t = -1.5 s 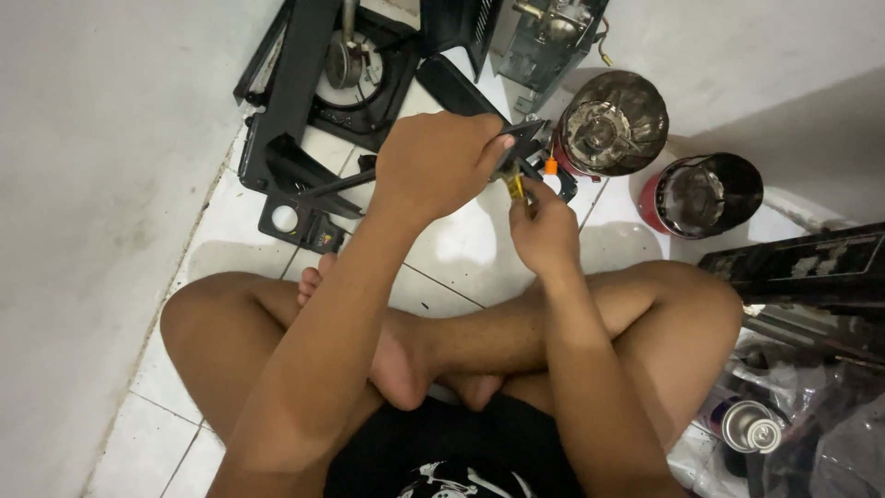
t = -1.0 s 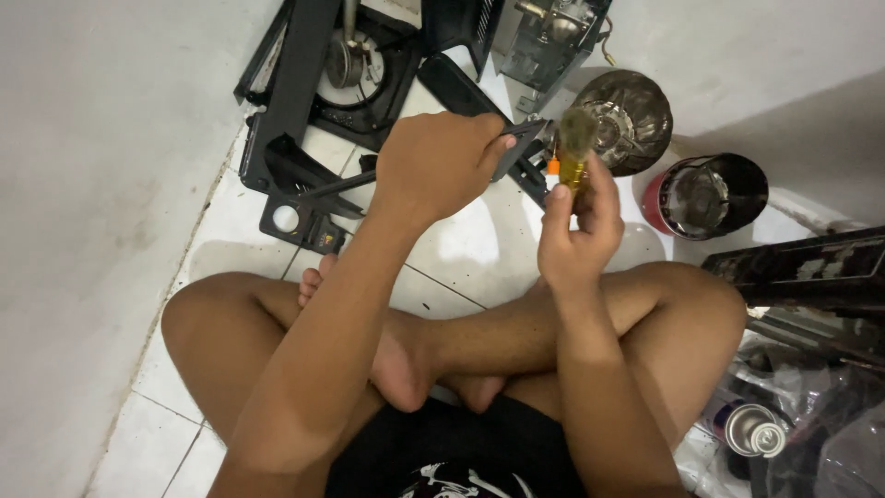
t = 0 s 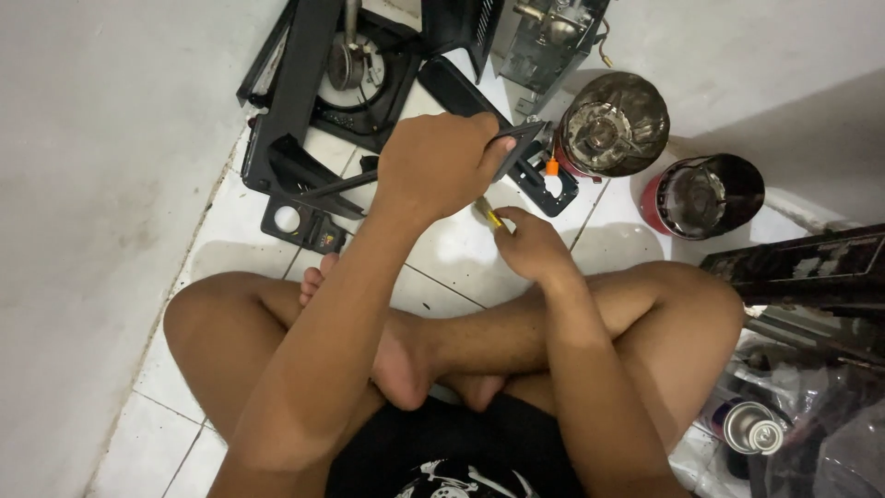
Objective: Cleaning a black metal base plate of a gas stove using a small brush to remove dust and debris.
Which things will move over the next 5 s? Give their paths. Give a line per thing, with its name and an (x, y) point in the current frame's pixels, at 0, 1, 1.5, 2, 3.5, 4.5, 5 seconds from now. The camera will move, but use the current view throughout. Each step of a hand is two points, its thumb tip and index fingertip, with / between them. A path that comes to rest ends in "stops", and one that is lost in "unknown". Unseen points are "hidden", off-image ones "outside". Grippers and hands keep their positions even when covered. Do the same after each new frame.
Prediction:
black rectangular metal stove frame: (415, 169) (413, 170) (413, 174) (408, 188) (415, 187) (413, 191) (438, 171)
yellow paintbrush with red tip: (492, 220) (532, 188) (544, 159) (543, 163) (546, 164) (601, 231) (486, 243)
left hand: (498, 139)/(480, 150) (495, 139)/(477, 156) (497, 147)/(486, 142) (515, 135)/(515, 150) (435, 96)/(451, 107) (297, 173)/(304, 140) (274, 177)/(339, 171)
right hand: (505, 230)/(502, 216) (518, 197)/(514, 206) (529, 161)/(527, 144) (515, 161)/(518, 186) (520, 170)/(519, 162) (598, 207)/(584, 184) (470, 222)/(458, 192)

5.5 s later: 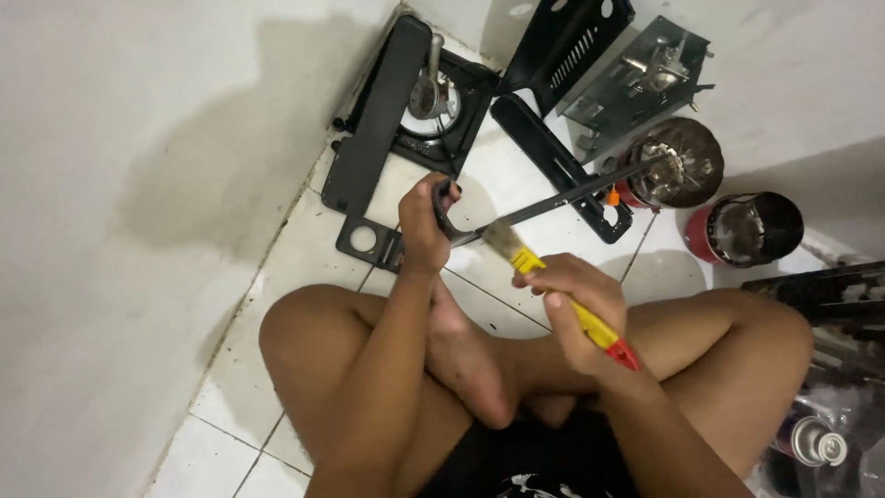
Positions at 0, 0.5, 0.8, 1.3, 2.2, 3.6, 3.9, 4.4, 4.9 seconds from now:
black rectangular metal stove frame: (542, 206) (544, 225) (572, 234) (539, 247) (512, 213) (494, 182) (491, 187) (469, 177) (480, 187)
yellow paintbrush with red tip: (560, 296) (629, 270) (649, 315) (647, 332) (619, 280) (527, 287) (520, 288) (535, 282) (528, 288)
left hand: (421, 180)/(463, 198) (462, 206)/(463, 238) (505, 259)/(494, 286) (570, 375)/(556, 351) (462, 312)/(454, 262) (436, 255)/(411, 217) (433, 251)/(413, 223) (412, 244)/(391, 222) (409, 251)/(390, 220)
right hand: (548, 289)/(522, 279) (605, 262)/(597, 263) (622, 319)/(636, 307) (605, 303)/(635, 298) (602, 246)/(615, 250) (512, 287)/(508, 272) (514, 283)/(509, 274) (530, 273)/(523, 261) (512, 283)/(506, 284)

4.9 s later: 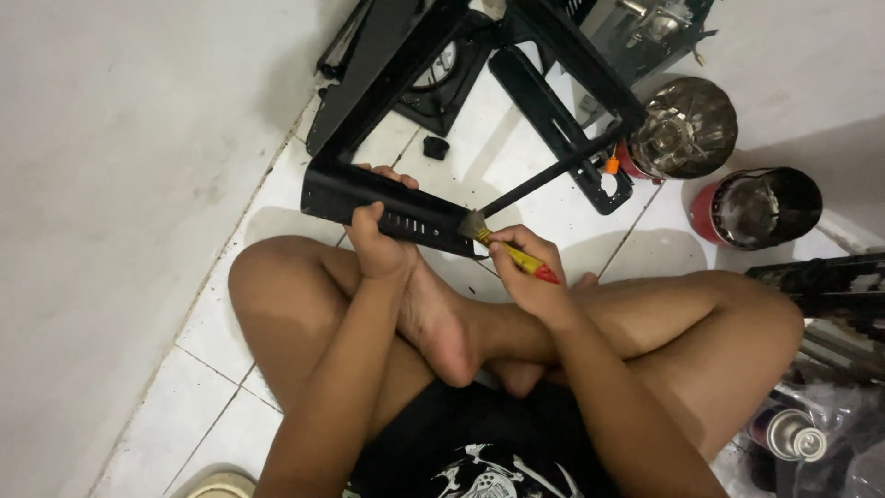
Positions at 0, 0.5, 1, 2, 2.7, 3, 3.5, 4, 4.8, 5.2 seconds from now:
black rectangular metal stove frame: (463, 138) (500, 150) (483, 139) (524, 185) (525, 189) (530, 185) (519, 166) (465, 134) (466, 139) (500, 155)
yellow paintbrush with red tip: (512, 252) (475, 257) (523, 247) (505, 248) (503, 247) (512, 236) (532, 224) (563, 212) (507, 252) (482, 244)
left hand: (384, 201)/(369, 169) (410, 211)/(405, 179) (411, 205)/(397, 176) (451, 229)/(436, 191) (456, 227)/(443, 195) (456, 227)/(442, 192) (444, 222)/(436, 190) (400, 190)/(408, 183) (389, 183)/(390, 176) (419, 187)/(428, 180)
right hand: (496, 245)/(489, 246) (464, 257)/(449, 250) (509, 231)/(499, 228) (486, 244)/(479, 239) (488, 243)/(480, 239) (496, 224)/(489, 219) (513, 219)/(513, 207) (554, 203)/(555, 186) (487, 254)/(474, 247) (468, 242)/(458, 222)

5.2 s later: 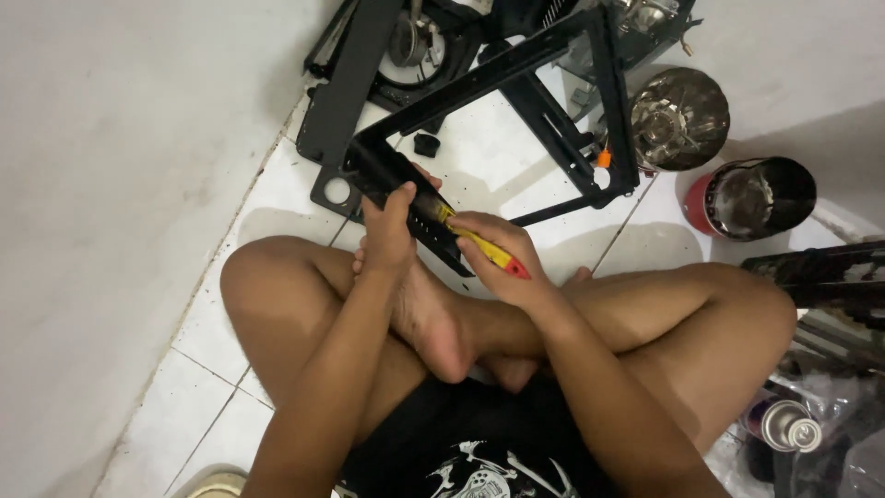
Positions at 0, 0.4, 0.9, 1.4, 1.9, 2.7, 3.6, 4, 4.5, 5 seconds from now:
black rectangular metal stove frame: (491, 152) (520, 169) (486, 163) (465, 133) (460, 126) (431, 112) (432, 103) (417, 85) (449, 79) (502, 70)
yellow paintbrush with red tip: (474, 241) (452, 198) (605, 130) (625, 177) (596, 189) (521, 226) (538, 204) (526, 226) (521, 232) (521, 232)
left hand: (410, 186)/(420, 178) (420, 194)/(419, 176) (410, 199)/(426, 186) (391, 186)/(400, 182) (391, 180)/(387, 175) (366, 168)/(379, 169) (345, 172)/(357, 161) (329, 166)/(349, 152) (362, 161)/(383, 138) (387, 159)/(381, 137)
right hand: (461, 239)/(450, 220) (434, 187)/(423, 163) (585, 117)/(595, 78) (615, 159)/(617, 139) (588, 175)/(587, 158) (506, 211)/(496, 218) (526, 204)/(541, 204) (526, 223)/(547, 184) (532, 200)/(526, 169) (562, 188)/(567, 151)

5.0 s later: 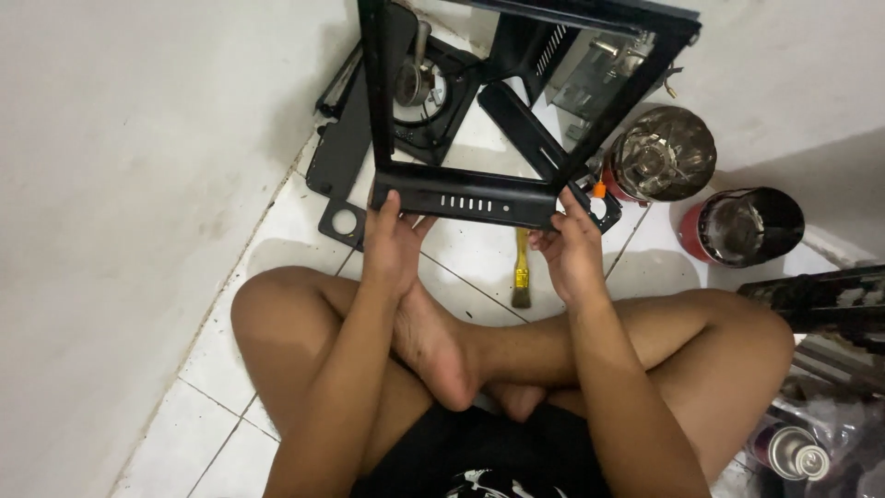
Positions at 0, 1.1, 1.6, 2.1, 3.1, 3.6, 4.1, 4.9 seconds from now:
black rectangular metal stove frame: (498, 113) (464, 101) (455, 97) (449, 97) (473, 124) (470, 119) (480, 130) (450, 186)
left hand: (393, 193)/(387, 173) (393, 198)/(369, 175) (389, 196)/(363, 176) (384, 192)/(361, 180) (389, 204)/(367, 180) (390, 202)/(371, 182) (373, 189)/(354, 180) (502, 219)/(492, 198)
right hand: (557, 219)/(561, 185) (551, 205)/(548, 185) (540, 209)/(553, 177) (539, 209)/(549, 178) (542, 208)/(540, 212) (541, 208)/(542, 212) (559, 203)/(562, 208) (542, 295)/(556, 288)

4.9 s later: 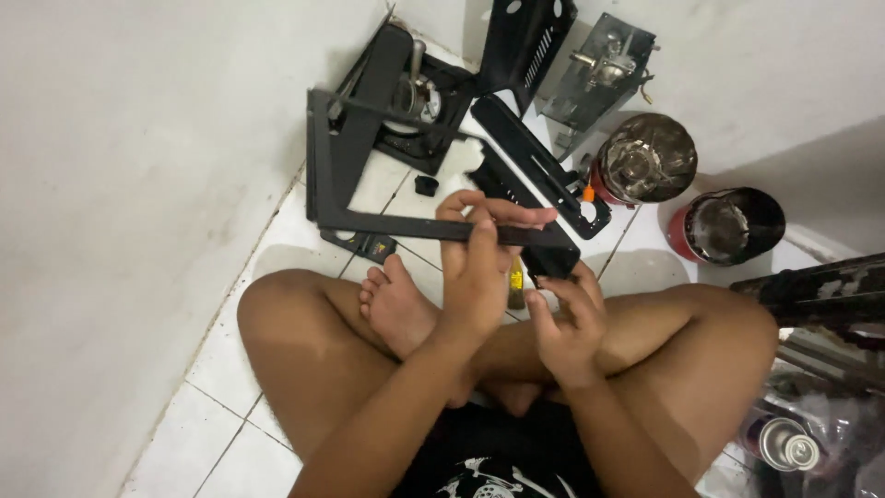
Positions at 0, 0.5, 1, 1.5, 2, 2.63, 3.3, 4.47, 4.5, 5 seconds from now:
black rectangular metal stove frame: (436, 187) (440, 184) (492, 144) (469, 181) (498, 225) (529, 348) (508, 406) (487, 233) (489, 238) (486, 252)
yellow paintbrush with red tip: (516, 277) (516, 277) (516, 277) (516, 277) (516, 277) (516, 277) (516, 277) (560, 298) (558, 300) (550, 254)
left hand: (483, 216)/(474, 197) (445, 286)/(444, 260) (345, 251)/(364, 222) (383, 215)/(383, 197) (412, 255)/(422, 236) (319, 291)/(337, 282) (115, 460)/(163, 467) (461, 155)/(472, 141) (463, 157)/(473, 142) (515, 175)/(515, 160)
right hand: (528, 291)/(541, 284) (538, 244)/(534, 217) (579, 227)/(581, 169) (547, 235)/(557, 183) (548, 248)/(565, 206) (619, 377)/(685, 316) (631, 383)/(706, 296) (550, 303)/(570, 303) (552, 304)/(569, 305) (535, 245)/(540, 237)

